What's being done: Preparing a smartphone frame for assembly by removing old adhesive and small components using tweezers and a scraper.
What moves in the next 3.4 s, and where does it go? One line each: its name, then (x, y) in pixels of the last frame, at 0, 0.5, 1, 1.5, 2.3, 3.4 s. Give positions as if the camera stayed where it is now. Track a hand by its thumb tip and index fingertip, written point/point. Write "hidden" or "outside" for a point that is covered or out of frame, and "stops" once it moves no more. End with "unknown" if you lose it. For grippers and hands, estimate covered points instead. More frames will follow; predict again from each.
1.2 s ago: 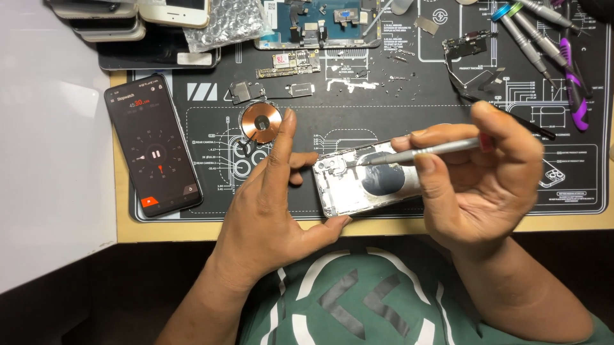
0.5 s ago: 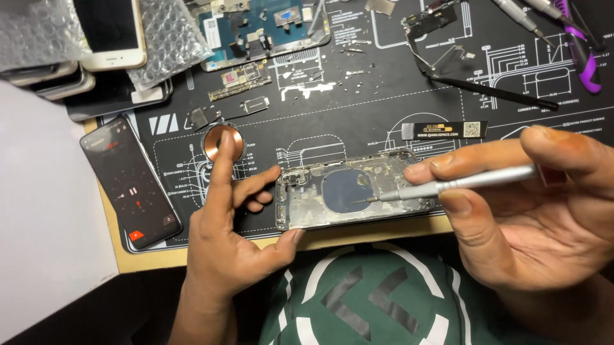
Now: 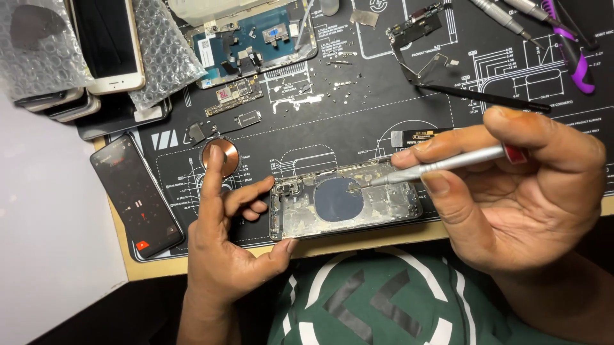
smartphone frame: (343, 199) (344, 200) (334, 213) (338, 199) (322, 194) (329, 189)
silver precision screwdriver with red cap: (446, 167) (419, 137) (416, 121) (402, 129) (404, 114) (413, 117)
flat black scraper with gold label: (427, 137) (427, 137) (420, 147) (414, 149) (425, 138) (425, 138)
left hand: (293, 239)/(214, 153) (302, 241)/(264, 177) (293, 253)/(262, 190) (312, 236)/(267, 156) (297, 233)/(251, 159) (294, 152)/(305, 110)
right hand: (431, 172)/(501, 120) (427, 140)/(448, 128) (440, 131)/(445, 117) (417, 137)/(413, 129) (438, 121)/(415, 114) (446, 126)/(426, 119)

